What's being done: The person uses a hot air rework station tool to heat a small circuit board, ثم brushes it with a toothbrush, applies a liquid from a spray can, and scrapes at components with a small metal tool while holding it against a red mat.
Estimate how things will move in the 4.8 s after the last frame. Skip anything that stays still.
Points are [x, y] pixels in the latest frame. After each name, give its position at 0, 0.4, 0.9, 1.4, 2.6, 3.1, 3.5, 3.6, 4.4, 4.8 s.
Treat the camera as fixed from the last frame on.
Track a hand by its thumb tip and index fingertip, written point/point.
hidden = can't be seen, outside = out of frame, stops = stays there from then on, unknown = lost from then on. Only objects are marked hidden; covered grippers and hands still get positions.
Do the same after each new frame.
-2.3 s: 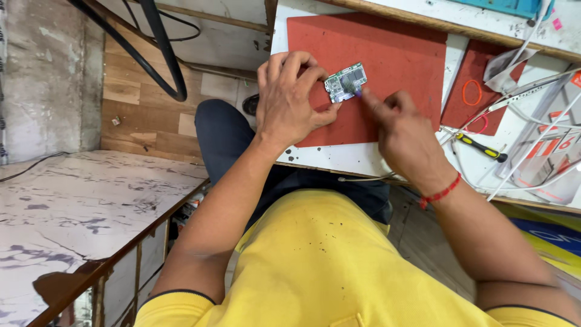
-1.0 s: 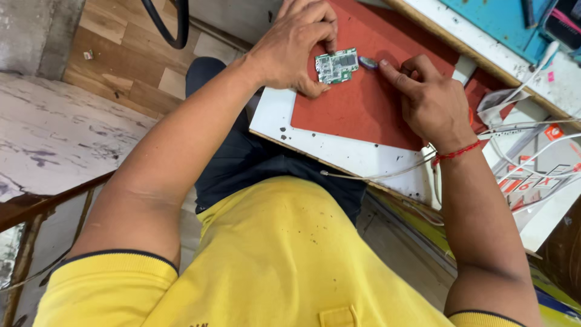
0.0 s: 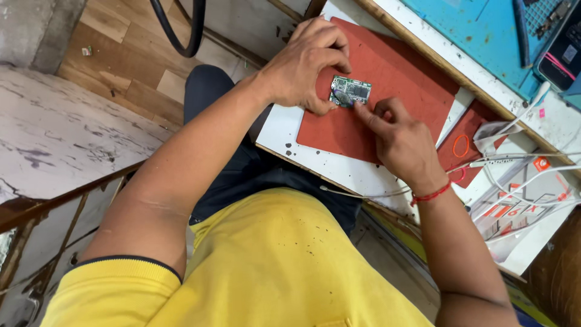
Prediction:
small green circuit board: [350, 92] [362, 87] [351, 102] [351, 90] [341, 93] [345, 92] [346, 92] [347, 94] [347, 89] [339, 92]
toothbrush: [350, 102] [351, 99] [342, 109] [339, 105] [354, 108] [347, 103] [362, 92] [343, 105] [352, 91] [356, 82]
left hand: [328, 109]/[341, 74] [333, 111]/[334, 88] [330, 119]/[337, 83] [333, 119]/[323, 87] [332, 116]/[324, 87] [334, 118]/[323, 90] [335, 117]/[321, 95] [335, 117]/[322, 92] [332, 113]/[325, 84] [321, 115]/[316, 87]
right hand: [386, 120]/[360, 99] [376, 130]/[359, 101] [360, 147]/[350, 117] [359, 137]/[348, 106] [370, 142]/[360, 109] [362, 141]/[350, 112] [373, 129]/[360, 97] [364, 137]/[353, 106] [384, 115]/[360, 93] [380, 112]/[356, 90]

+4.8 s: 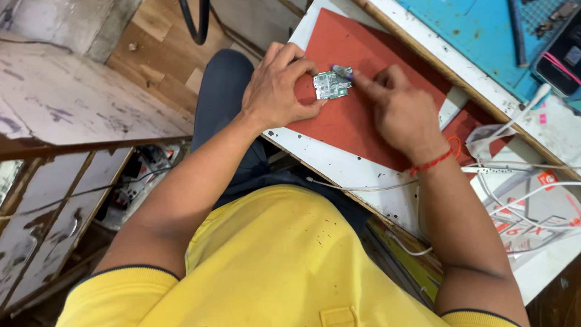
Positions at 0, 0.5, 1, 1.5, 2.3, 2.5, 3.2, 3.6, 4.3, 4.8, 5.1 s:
toothbrush: [349, 74] [337, 78] [332, 87] [343, 85] [337, 85] [328, 94] [323, 93] [335, 89] [346, 77] [327, 95] [328, 86]
left hand: [315, 105]/[310, 78] [320, 105]/[314, 77] [317, 101]/[314, 70] [325, 101]/[320, 70] [317, 97]/[314, 64] [317, 97]/[314, 66] [317, 100]/[311, 71] stops
right hand: [372, 104]/[348, 82] [370, 108]/[341, 86] [362, 118]/[336, 90] [359, 125]/[347, 87] [349, 125]/[338, 85] [347, 130]/[336, 92] [353, 127]/[335, 91] [357, 124]/[344, 87] [357, 123]/[340, 88] [353, 129]/[335, 94] [361, 111]/[340, 81]

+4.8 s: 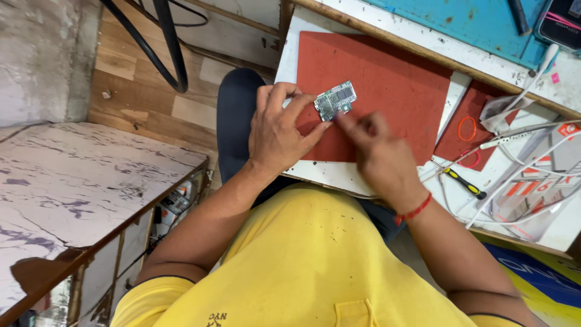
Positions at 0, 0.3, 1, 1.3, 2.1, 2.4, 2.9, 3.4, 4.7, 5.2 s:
small green circuit board: [335, 101] [335, 100] [327, 112] [329, 110] [332, 125] [338, 126] [335, 130] [338, 121] [343, 114] [347, 110]
toothbrush: [334, 113] [333, 104] [319, 103] [314, 103] [333, 103] [357, 128] [344, 144] [336, 137] [335, 124] [334, 121]
left hand: [324, 125]/[312, 99] [325, 124]/[312, 100] [312, 126]/[313, 97] [316, 127]/[311, 92] [313, 129]/[310, 90] [319, 136]/[331, 100] [319, 136]/[329, 107] [327, 146]/[314, 108] [330, 135]/[315, 116] [327, 136]/[315, 112]
right hand: [368, 140]/[343, 110] [373, 119]/[344, 97] [370, 118]/[336, 103] [372, 119]/[337, 102] [370, 122]/[341, 97] [378, 162]/[362, 130] [364, 170]/[350, 138] [360, 169]/[348, 135] [362, 158]/[344, 126] [368, 156]/[347, 122]

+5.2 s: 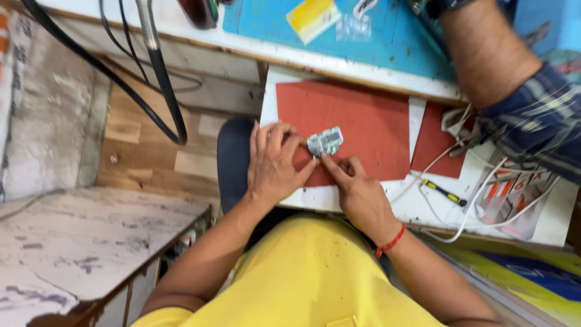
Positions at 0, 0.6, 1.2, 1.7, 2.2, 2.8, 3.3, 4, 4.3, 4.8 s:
small green circuit board: [325, 142] [325, 146] [323, 150] [323, 150] [323, 150] [315, 138] [315, 138] [313, 136] stops
toothbrush: [319, 153] [337, 133] [317, 140] [339, 145] [319, 145] [326, 137] [314, 154] [313, 150] [329, 131] [324, 145]
left hand: [314, 166]/[301, 146] [317, 165]/[303, 143] [411, 311]/[451, 253] [340, 195]/[336, 149] [331, 190]/[319, 156] [309, 163]/[299, 140] [307, 165]/[298, 140] [307, 163]/[297, 139] [308, 163]/[296, 138] [309, 161]/[298, 134]
right hand: [353, 180]/[330, 152] [355, 173]/[335, 141] [351, 172]/[338, 144] [361, 180]/[344, 152] [342, 176]/[325, 148] [345, 175]/[326, 147] [342, 182]/[322, 154] [345, 169]/[324, 145] [347, 169]/[325, 142] [348, 177]/[331, 148]

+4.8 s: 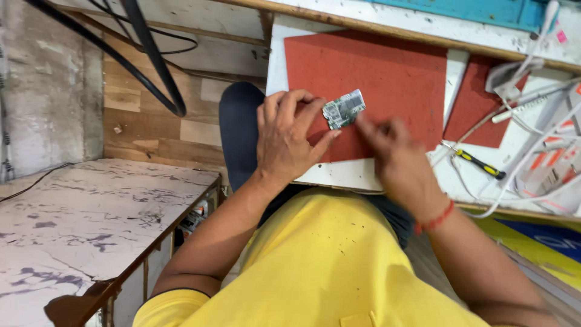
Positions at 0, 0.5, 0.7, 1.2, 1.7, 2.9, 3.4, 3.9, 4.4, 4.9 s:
small green circuit board: [344, 109] [350, 111] [351, 112] [353, 111] [348, 111] [346, 120] [343, 119] [340, 120] stops
toothbrush: [354, 115] [348, 120] [349, 111] [335, 126] [343, 112] [362, 107] [353, 108] [337, 124] [335, 131] [340, 123]
left hand: [336, 136]/[323, 104] [335, 136]/[324, 108] [333, 137]/[323, 109] [333, 137]/[322, 107] [333, 135]/[320, 109] [333, 141]/[319, 114] stops
right hand: [382, 153]/[363, 119] [379, 152]/[357, 118] [375, 146]/[352, 115] [379, 145]/[348, 117] [379, 137]/[354, 106] [382, 146]/[360, 114] [377, 150]/[352, 117] [373, 153]/[346, 120] [376, 155]/[348, 123] [376, 147]/[350, 115]

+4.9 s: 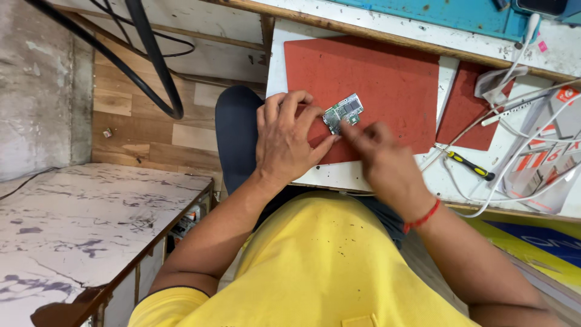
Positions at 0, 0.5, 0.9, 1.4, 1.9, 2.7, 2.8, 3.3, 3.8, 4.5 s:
toothbrush: [339, 124] [350, 121] [336, 125] [332, 124] [354, 106] [339, 115] [345, 106] [351, 102] [359, 100] [348, 115]
right hand: [373, 147]/[348, 116] [382, 144]/[359, 111] [377, 143]/[348, 116] [384, 131]/[346, 109] [385, 125]/[355, 101] [377, 140]/[347, 111] [381, 132]/[358, 100] [370, 141]/[351, 110] [375, 139]/[358, 107] [376, 136]/[358, 104]

